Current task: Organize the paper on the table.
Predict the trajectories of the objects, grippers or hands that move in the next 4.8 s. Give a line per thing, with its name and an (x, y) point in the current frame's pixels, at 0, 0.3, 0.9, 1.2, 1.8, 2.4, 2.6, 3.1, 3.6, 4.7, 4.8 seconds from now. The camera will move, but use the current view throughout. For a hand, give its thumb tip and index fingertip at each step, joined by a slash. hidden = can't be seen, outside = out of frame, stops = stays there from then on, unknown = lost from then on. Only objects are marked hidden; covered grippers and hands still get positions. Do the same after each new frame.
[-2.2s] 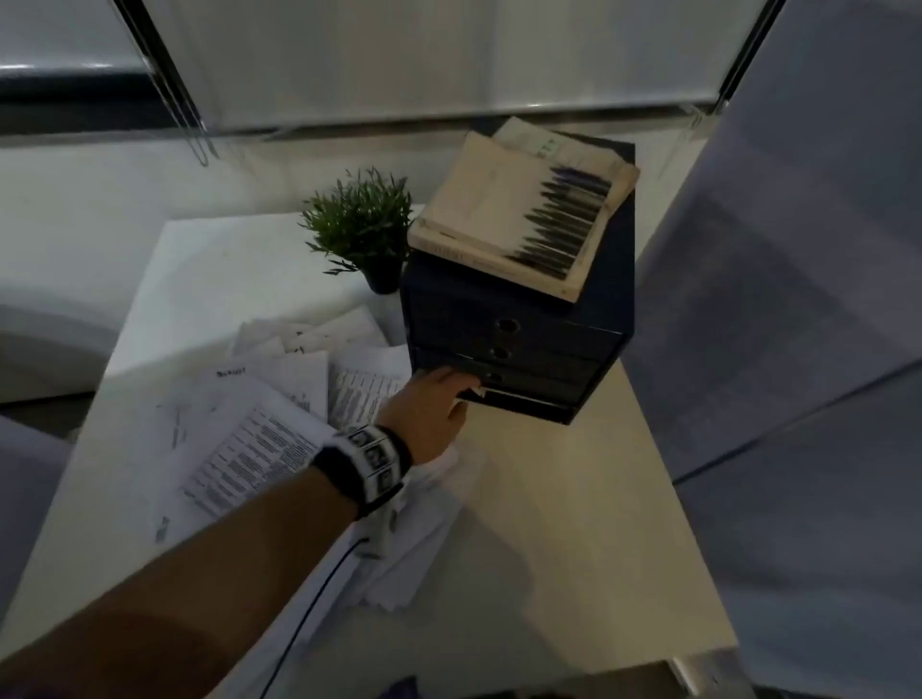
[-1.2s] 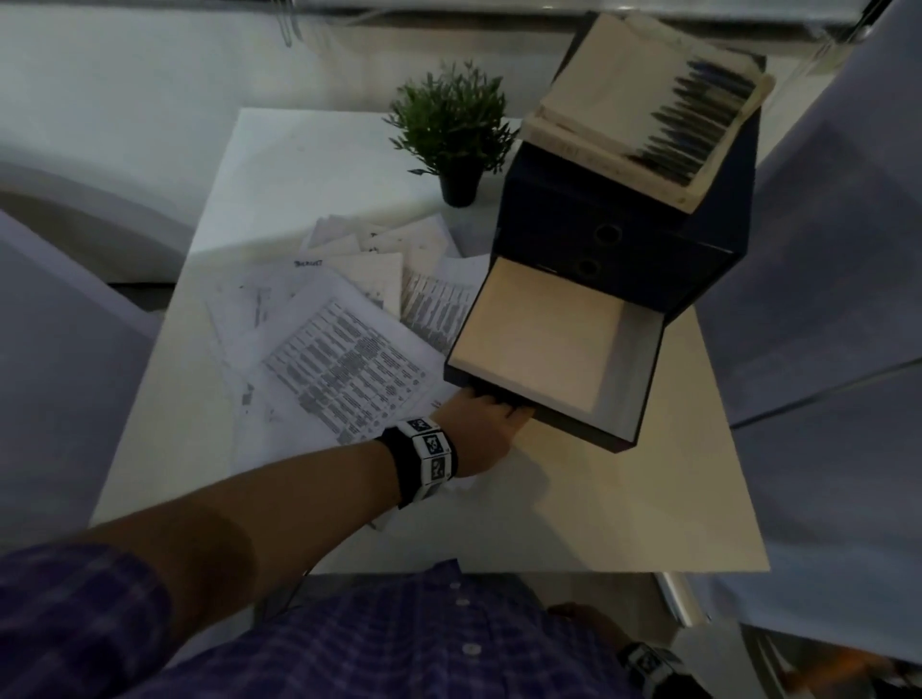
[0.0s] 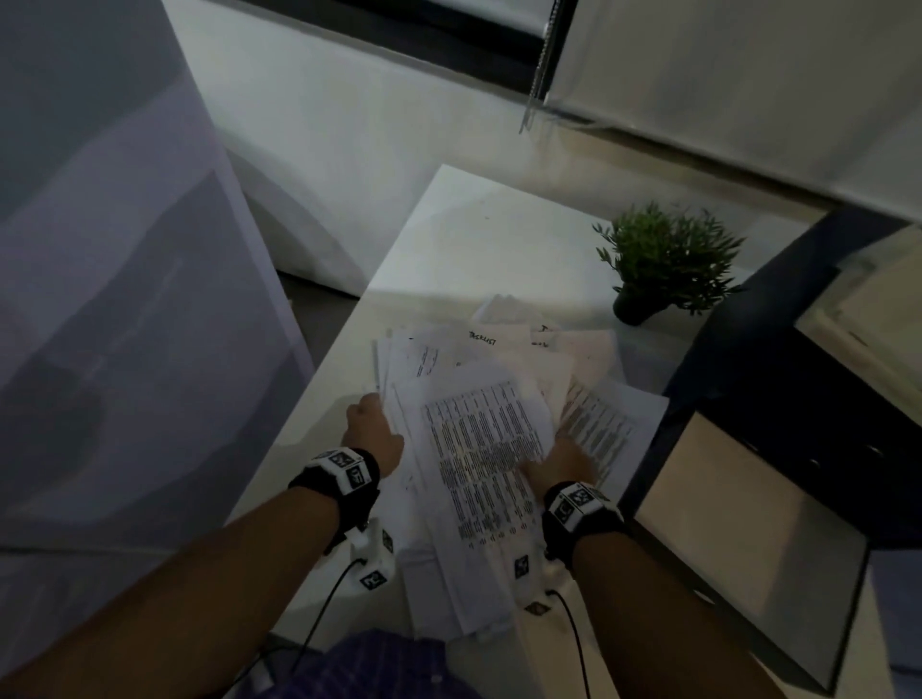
stack of printed papers: (480, 461) (470, 450) (448, 444) (395, 409) (386, 433) (377, 401) (372, 403) (417, 440) (439, 436) (373, 413) (376, 412)
left hand: (400, 435)/(375, 400) (393, 444)/(395, 437) (399, 449)/(386, 431) (339, 420)/(317, 407) (328, 431)/(310, 409) (320, 408)/(314, 396) (315, 413)/(306, 404) (370, 455)/(360, 438) (368, 426)/(367, 424) (321, 423)/(303, 404) (324, 427)/(307, 409)
right hand: (519, 459)/(552, 441) (530, 443)/(537, 443) (523, 456)/(517, 467) (538, 472)/(586, 462) (468, 475)/(499, 444) (529, 466)/(608, 465) (543, 463)/(587, 458) (624, 334)/(629, 318) (529, 438)/(534, 423) (591, 407)/(601, 405) (594, 412)/(595, 410)

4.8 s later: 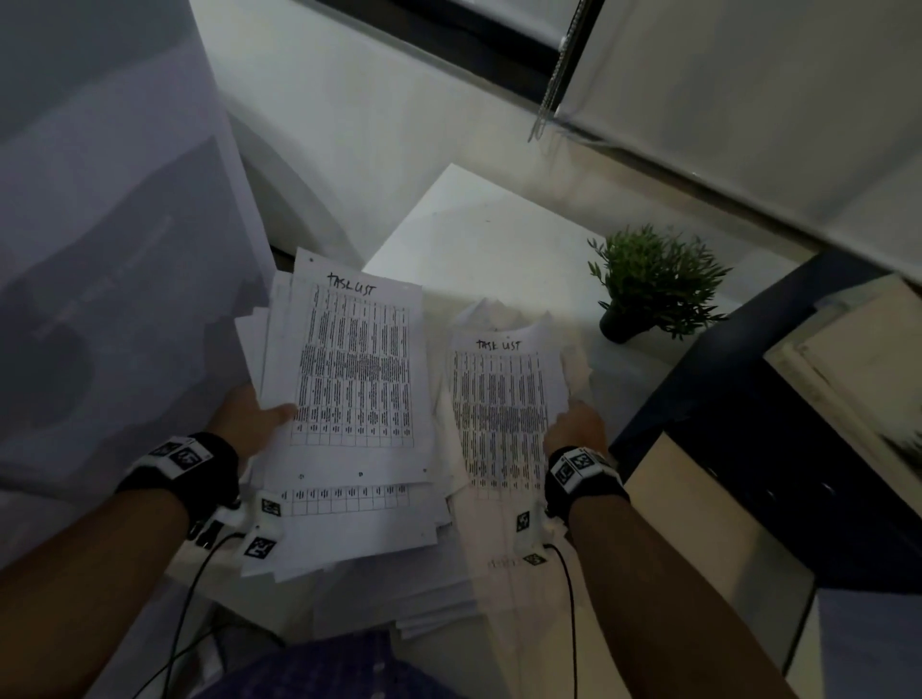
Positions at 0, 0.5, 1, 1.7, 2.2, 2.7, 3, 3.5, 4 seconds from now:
stack of printed papers: (350, 396) (347, 399) (387, 413) (428, 410) (395, 372) (405, 336) (384, 303) (320, 279) (360, 399)
left hand: (295, 404)/(281, 384) (290, 404)/(276, 383) (336, 420)/(321, 400) (340, 407)/(345, 407) (346, 380)/(336, 350) (372, 339)/(357, 308) (330, 312)/(329, 318) (266, 288)/(262, 291) (341, 388)/(311, 383)
right hand: (565, 422)/(568, 420) (549, 442)/(563, 426) (611, 367)/(613, 361) (509, 410)/(517, 385) (448, 396)/(494, 370) (460, 361)/(483, 334) (437, 442)/(507, 406) (444, 444)/(456, 434) (557, 333)/(569, 334)

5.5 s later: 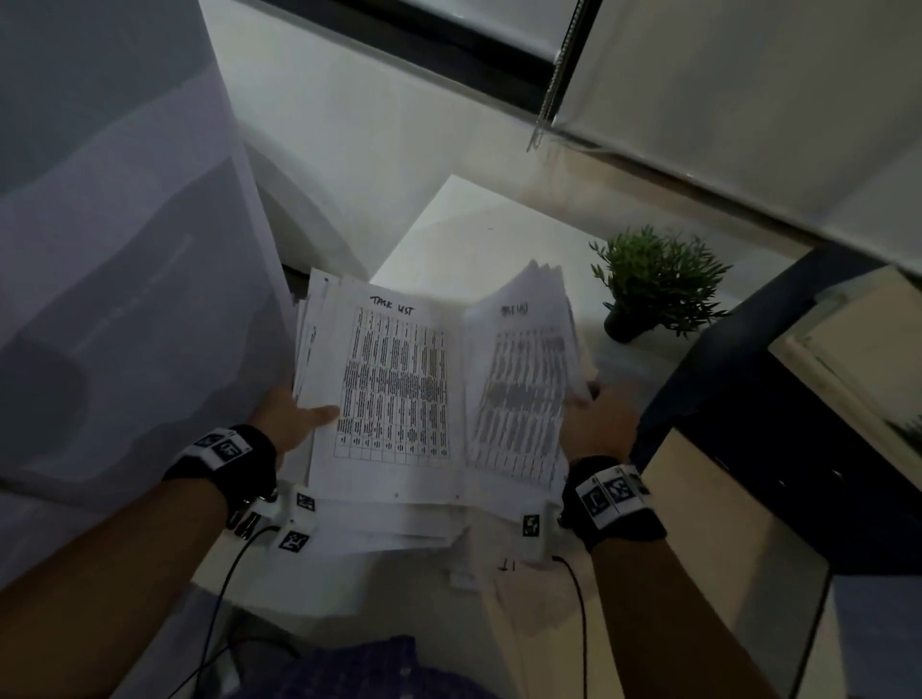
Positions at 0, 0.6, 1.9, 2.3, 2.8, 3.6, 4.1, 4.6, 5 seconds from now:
stack of printed papers: (386, 404) (446, 406) (372, 381) (364, 381) (366, 387) (433, 402) (399, 382) (419, 311) (386, 304)
left hand: (337, 409)/(326, 388) (356, 421)/(350, 412) (326, 380)/(308, 354) (316, 383)/(303, 356) (318, 387)/(306, 365) (355, 415)/(345, 406) (355, 397)/(351, 377) (374, 323)/(348, 277) (340, 305)/(339, 292)
right hand: (577, 394)/(576, 397) (515, 385)/(527, 383) (557, 435)/(595, 428) (550, 433)/(595, 414) (566, 430)/(589, 411) (548, 370)/(544, 376) (452, 409)/(509, 377) (472, 353)/(493, 319) (524, 446)/(601, 431)

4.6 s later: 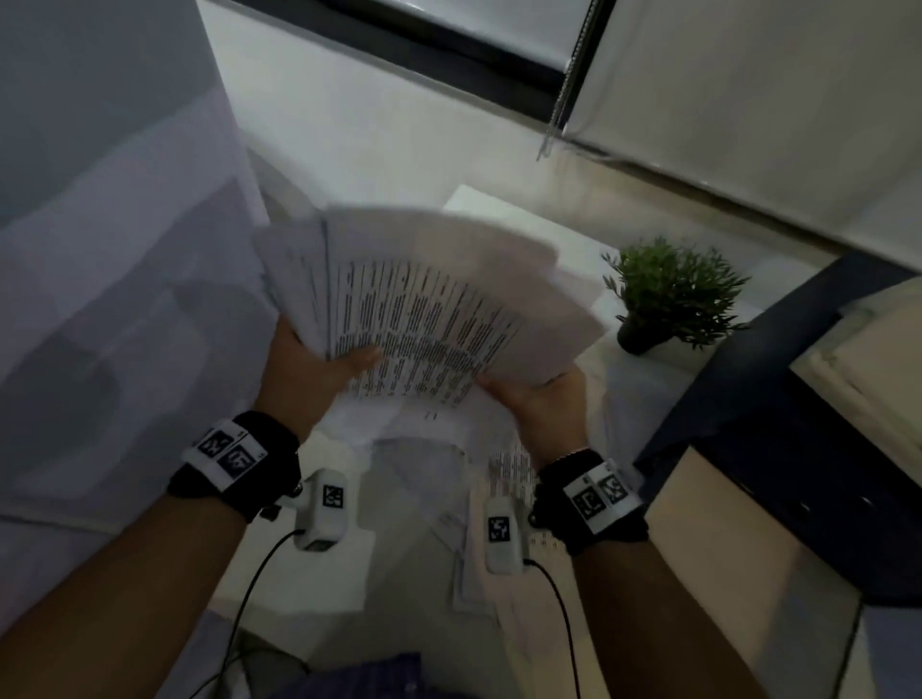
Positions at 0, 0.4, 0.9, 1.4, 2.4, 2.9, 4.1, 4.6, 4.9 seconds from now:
stack of printed papers: (425, 331) (392, 323) (350, 370) (335, 370) (415, 441) (379, 393) (364, 376) (352, 391) (372, 398)
left hand: (379, 345)/(353, 297) (346, 325)/(345, 312) (316, 368)/(310, 362) (300, 366)/(294, 359) (354, 408)/(345, 423) (333, 401)/(323, 384) (318, 385)/(310, 364) (307, 399)/(301, 376) (326, 405)/(322, 386)
right hand: (479, 375)/(501, 340) (534, 464)/(614, 448) (580, 422)/(593, 423) (526, 436)/(551, 434) (493, 456)/(501, 437) (497, 435)/(573, 437) unknown

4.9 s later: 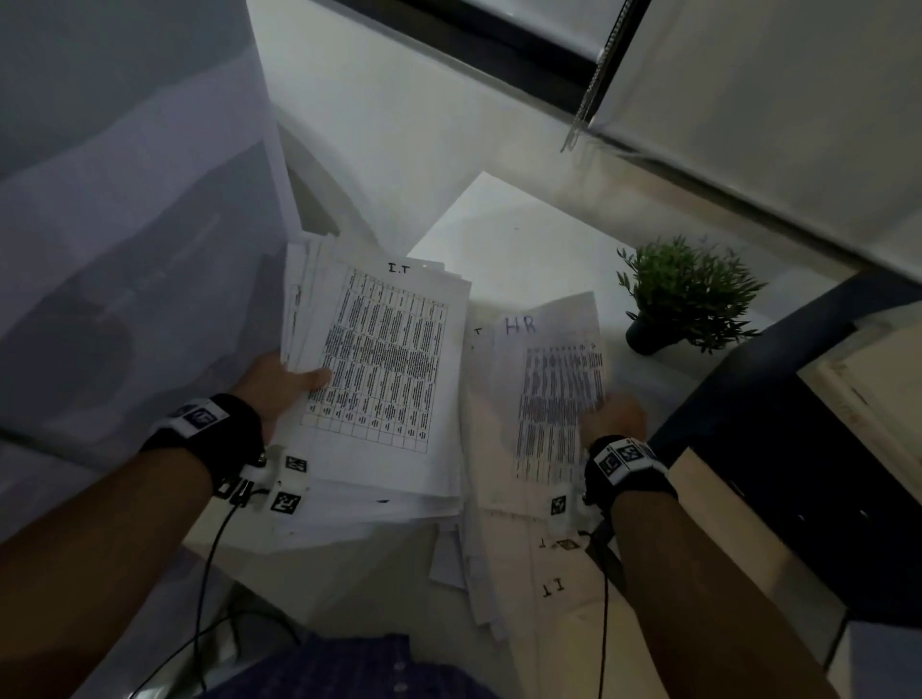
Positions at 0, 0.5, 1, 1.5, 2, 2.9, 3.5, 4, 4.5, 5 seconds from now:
stack of printed papers: (377, 370) (395, 404) (414, 411) (398, 405) (375, 401) (346, 435) (401, 428) (411, 337) (433, 337) (437, 323)
left hand: (332, 373)/(329, 354) (354, 396)/(340, 379) (348, 382)/(349, 391) (354, 395)/(322, 370) (329, 394)/(313, 377) (344, 408)/(314, 392) (358, 390)/(315, 382) (349, 349)/(340, 322) (387, 335)/(350, 292) (398, 330)/(377, 292)
right hand: (587, 415)/(594, 421) (621, 299)/(640, 286) (491, 398)/(509, 391) (512, 429)/(569, 398) (534, 429)/(558, 421) (574, 305)/(574, 312) (472, 399)/(469, 404) (466, 359)/(485, 336) (488, 339)/(550, 294) (488, 333)/(552, 307)

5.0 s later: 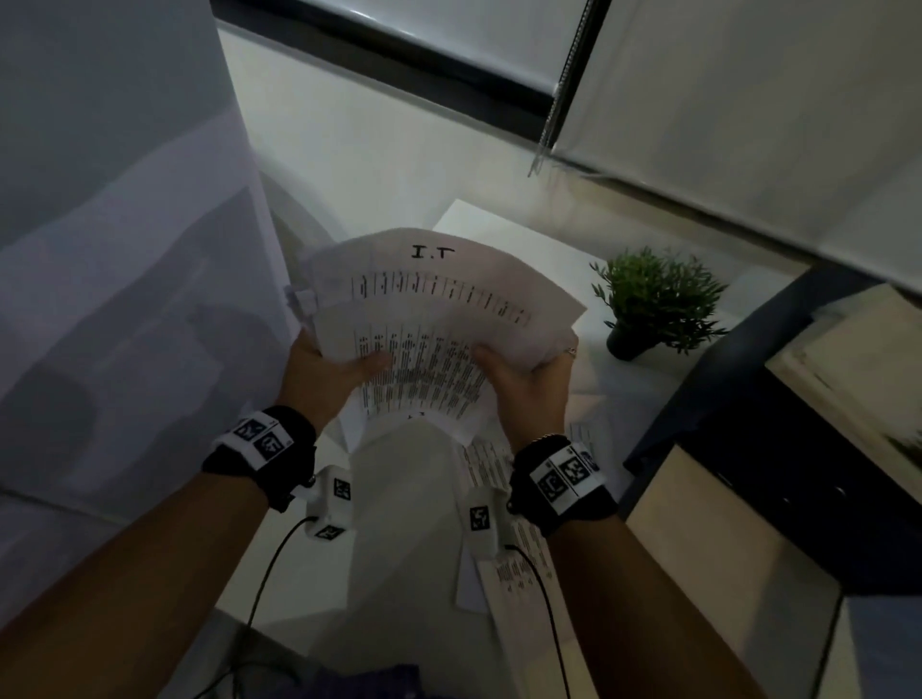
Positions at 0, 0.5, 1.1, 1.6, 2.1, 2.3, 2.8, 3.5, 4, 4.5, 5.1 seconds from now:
stack of printed papers: (428, 346) (433, 331) (352, 388) (350, 388) (357, 424) (400, 449) (446, 452) (424, 450) (419, 428) (466, 384) (472, 375)
left hand: (391, 355)/(368, 321) (383, 340)/(375, 331) (318, 375)/(312, 366) (312, 376)/(302, 367) (331, 398)/(315, 398) (381, 417)/(351, 419) (351, 409)/(354, 428) (376, 406)/(337, 398) (380, 415)/(366, 387) (432, 361)/(409, 307) (404, 329)/(397, 299)
right hand: (477, 351)/(534, 322) (489, 390)/(532, 358) (517, 440)/(598, 446) (523, 477)/(580, 465) (576, 369)/(601, 364) (605, 308)/(637, 299) (520, 442)/(535, 417) (503, 449)/(499, 429) (470, 432)/(526, 391) (529, 374)/(553, 344) (575, 339)/(606, 315)

